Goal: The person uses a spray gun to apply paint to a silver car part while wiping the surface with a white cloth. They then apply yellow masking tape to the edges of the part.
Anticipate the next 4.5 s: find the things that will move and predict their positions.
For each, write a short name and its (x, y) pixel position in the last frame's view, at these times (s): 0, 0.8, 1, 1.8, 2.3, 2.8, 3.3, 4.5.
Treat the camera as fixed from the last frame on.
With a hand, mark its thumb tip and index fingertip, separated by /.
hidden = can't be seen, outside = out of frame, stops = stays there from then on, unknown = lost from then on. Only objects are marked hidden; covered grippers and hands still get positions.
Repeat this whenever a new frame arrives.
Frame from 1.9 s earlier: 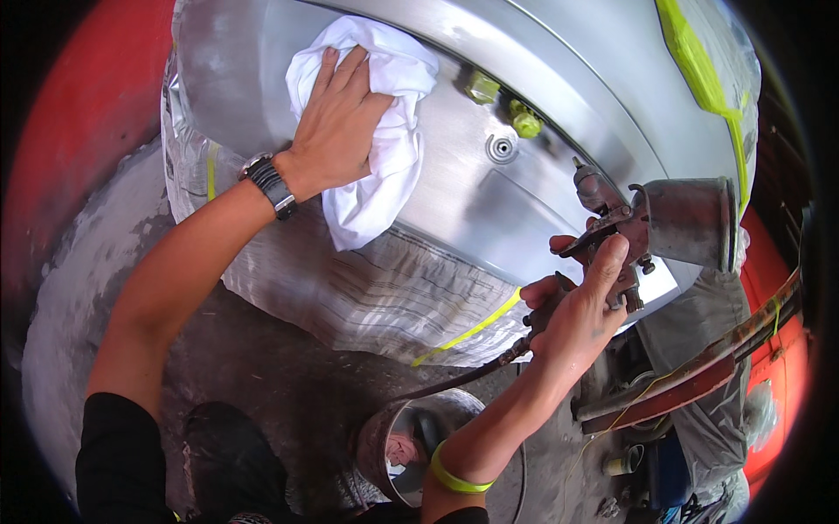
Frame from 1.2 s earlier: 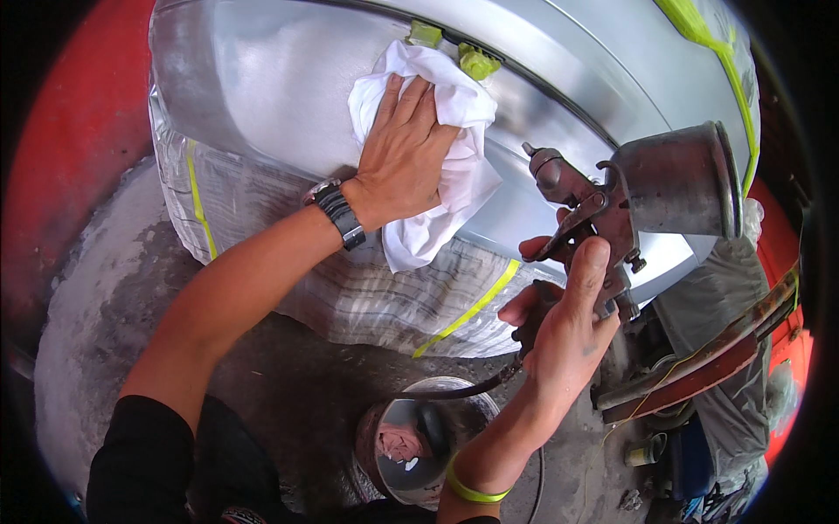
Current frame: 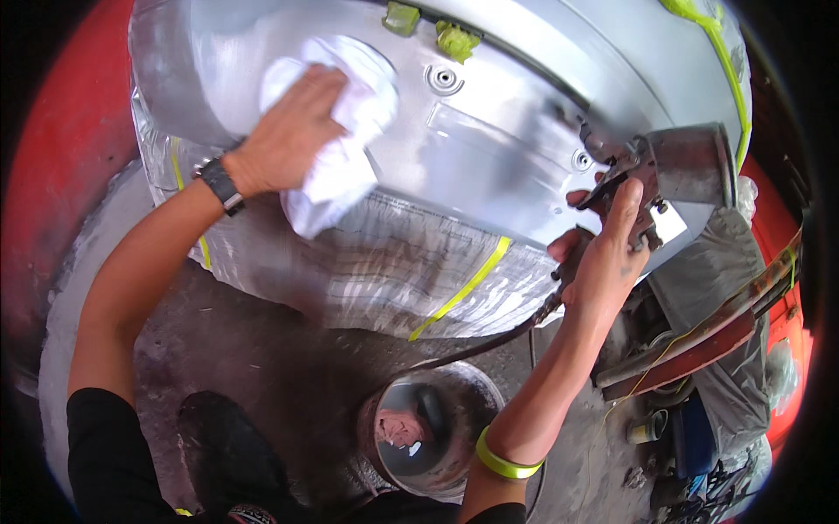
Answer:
white cloth: (336, 128) (295, 118) (293, 118) (303, 116) (306, 116) (308, 116) (311, 113) (317, 113)
metal spray gun with cup: (632, 181) (651, 211) (659, 221) (612, 154) (593, 131) (567, 112) (560, 124) (502, 87)
dark air hose: (475, 350) (495, 353) (491, 349) (457, 323) (443, 321) (417, 318) (404, 324) (360, 311)
left hand: (332, 150)/(339, 127) (295, 122)/(293, 97) (297, 123)/(294, 98) (307, 131)/(307, 98) (310, 134)/(305, 105) (313, 135)/(314, 108) (314, 135)/(318, 112) (315, 144)/(325, 117)
right hand: (636, 179)/(602, 182) (654, 212)/(627, 216) (667, 223)/(636, 218) (612, 160)/(579, 164) (594, 138)/(558, 145) (559, 116)/(536, 131) (546, 132)/(528, 141) (465, 94)/(462, 121)

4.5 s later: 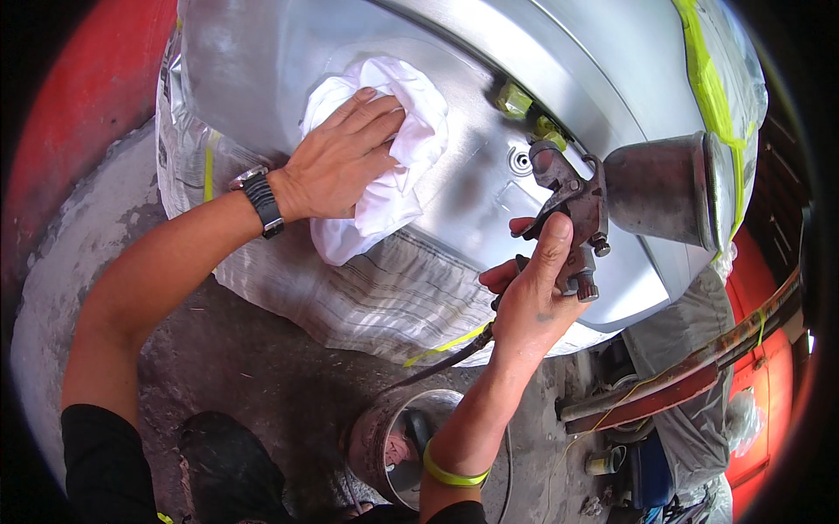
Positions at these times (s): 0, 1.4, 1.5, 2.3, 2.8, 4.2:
white cloth: (380, 155) (343, 96) (321, 103) (297, 124) (378, 158) (351, 144)
metal spray gun with cup: (582, 207) (583, 199) (570, 186) (543, 174) (650, 332) (660, 303)
dark air hose: (433, 369) (423, 380) (415, 376) (411, 372) (505, 424) (513, 390)
left hand: (372, 185)/(388, 161) (329, 99)/(348, 69) (317, 113)/(328, 80) (296, 148)/(306, 121) (373, 171)/(380, 147) (351, 155)/(370, 118)
right hand: (560, 211)/(536, 218) (561, 219)/(529, 219) (547, 190)/(520, 201) (521, 187)/(492, 193) (658, 337)/(632, 327) (664, 309)/(643, 299)

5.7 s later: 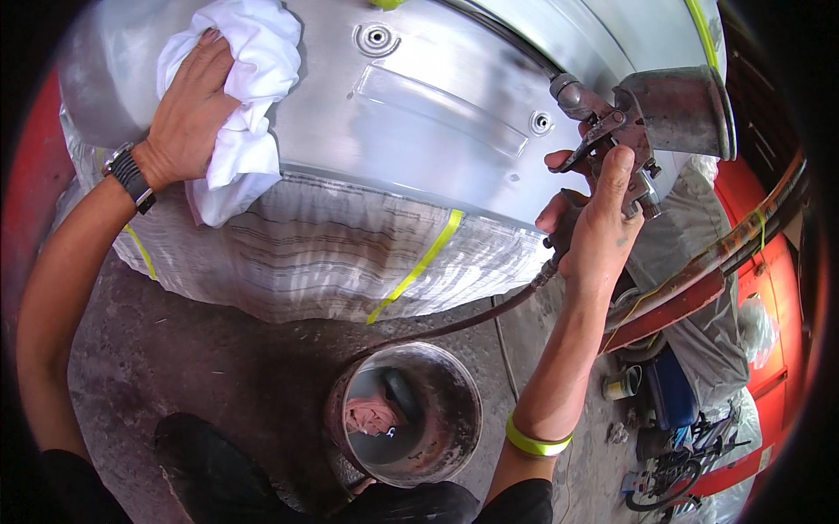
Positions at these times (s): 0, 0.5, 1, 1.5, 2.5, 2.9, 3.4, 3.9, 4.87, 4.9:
white cloth: (239, 105) (242, 103) (239, 105) (243, 107) (219, 106) (220, 106) (235, 108) (250, 101) stops
metal spray gun with cup: (621, 131) (598, 96) (587, 97) (600, 87) (676, 239) (664, 221) (638, 178) (596, 113) (520, 63) (518, 63)
dark air hose: (452, 327) (433, 327) (430, 327) (416, 328) (489, 330) (488, 334) (458, 336) (399, 323) (349, 311) (349, 310)
left hand: (243, 125)/(244, 86) (243, 128)/(248, 86) (244, 131)/(251, 83) (246, 126)/(255, 84) (218, 116)/(226, 73) (227, 118)/(232, 75) (238, 125)/(237, 88) (249, 131)/(265, 82) (254, 132)/(258, 107) (254, 132)/(258, 107)
right hand: (625, 138)/(585, 136) (602, 110)/(559, 115) (580, 110)/(546, 117) (606, 106)/(552, 109) (683, 235)/(660, 232) (672, 224)/(645, 219) (646, 186)/(613, 182) (602, 125)/(562, 127) (516, 74)/(486, 96) (513, 75)/(484, 97)

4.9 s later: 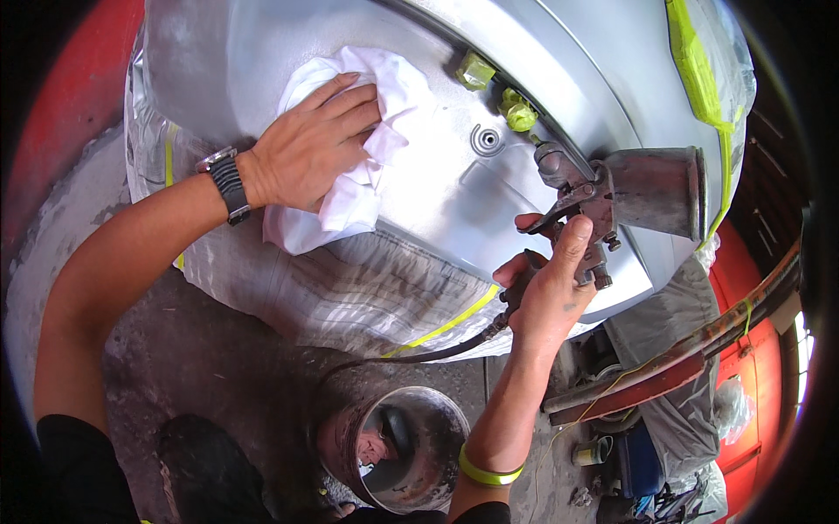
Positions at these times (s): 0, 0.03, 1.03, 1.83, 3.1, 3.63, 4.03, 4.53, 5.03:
white cloth: (351, 147) (350, 147) (359, 147) (358, 154) (435, 186) (518, 223) (548, 275) (278, 124) (349, 138)
metal spray gun with cup: (590, 199) (589, 198) (571, 181) (521, 114) (595, 348) (613, 369) (616, 362) (619, 366) (602, 347)
dark air hose: (419, 358) (420, 357) (390, 364) (348, 359) (478, 439) (508, 445) (476, 448) (475, 450) (496, 447)
left hand: (349, 176)/(356, 153) (349, 176)/(356, 152) (351, 182)/(363, 153) (350, 193)/(362, 162) (449, 202)/(460, 154) (534, 242)/(563, 207) (542, 294)/(555, 281) (304, 144)/(297, 89) (365, 166)/(373, 113)
right hand: (588, 213)/(556, 212) (586, 213)/(554, 212) (550, 196)/(520, 207) (496, 129)/(473, 143) (600, 382)/(566, 337) (619, 390)/(587, 363) (619, 384)/(580, 374) (622, 379)/(588, 370) (600, 356)/(578, 341)

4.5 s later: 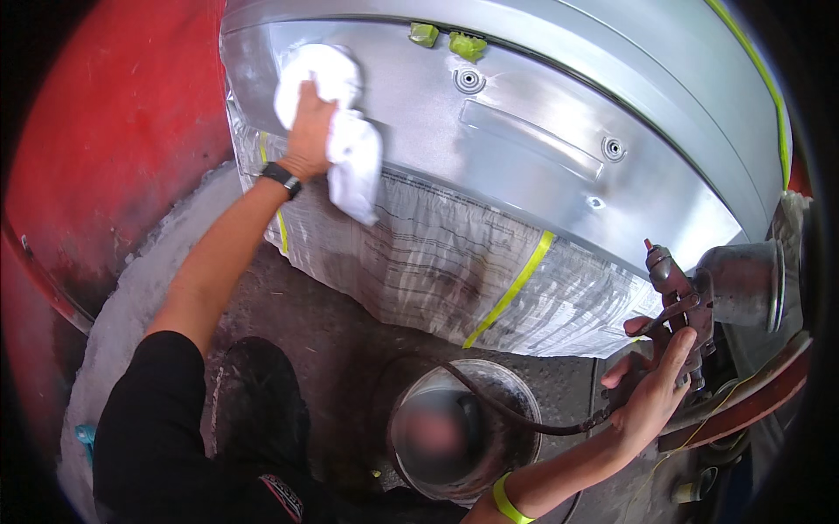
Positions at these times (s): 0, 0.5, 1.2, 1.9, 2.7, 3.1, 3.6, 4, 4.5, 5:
white cloth: (333, 124) (385, 123) (574, 193) (348, 117) (356, 117) (357, 116) (370, 120) (375, 123) stops
metal spray gun with cup: (690, 307) (663, 280) (661, 271) (728, 258) (748, 255) (730, 234) (683, 171) (642, 133) (618, 110) (564, 82)
dark air hose: (505, 411) (525, 408) (505, 406) (574, 376) (586, 358) (579, 359) (516, 333) (481, 309) (467, 296) (444, 278)
left hand: (355, 135)/(341, 98) (406, 144)/(399, 101) (575, 213)/(601, 190) (356, 116)/(355, 78) (355, 108)/(358, 77) (365, 119)/(364, 78) (378, 120)/(379, 81) (382, 126)/(377, 82) unknown
right hand: (692, 320)/(655, 321) (657, 287)/(634, 278) (661, 281)/(634, 283) (726, 257)/(707, 266) (747, 250)/(728, 258) (733, 232)/(713, 241) (684, 174)/(665, 185) (640, 132)/(626, 152) (612, 112)/(603, 131) (545, 84)/(541, 110)

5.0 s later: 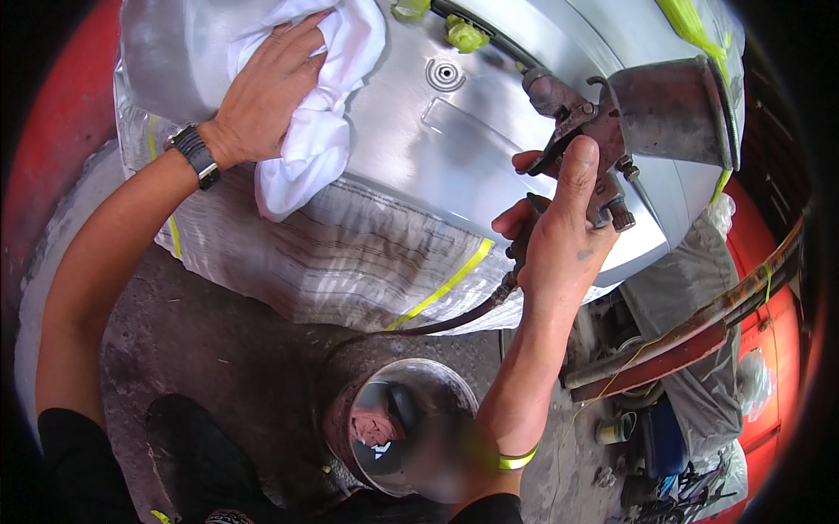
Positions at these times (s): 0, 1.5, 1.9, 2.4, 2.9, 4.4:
white cloth: (312, 100) (312, 121) (258, 74) (504, 188) (596, 259) (563, 264)
metal spray gun with cup: (595, 131) outside (500, 197) (592, 304) (610, 338) (633, 353)
dark air hose: (426, 329) (264, 311) (415, 404) (530, 432) (555, 434) (564, 449)
left hand: (316, 108)/(320, 57) (312, 154)/(330, 120) (266, 88)/(272, 46) (501, 229)/(532, 200) (593, 263)/(621, 255) (577, 246)/(594, 247)
right hand: (584, 133)/(547, 141) outside/(349, 33) (486, 228)/(437, 240) (590, 333)/(558, 308) (610, 368)/(595, 334) (628, 385)/(612, 355)

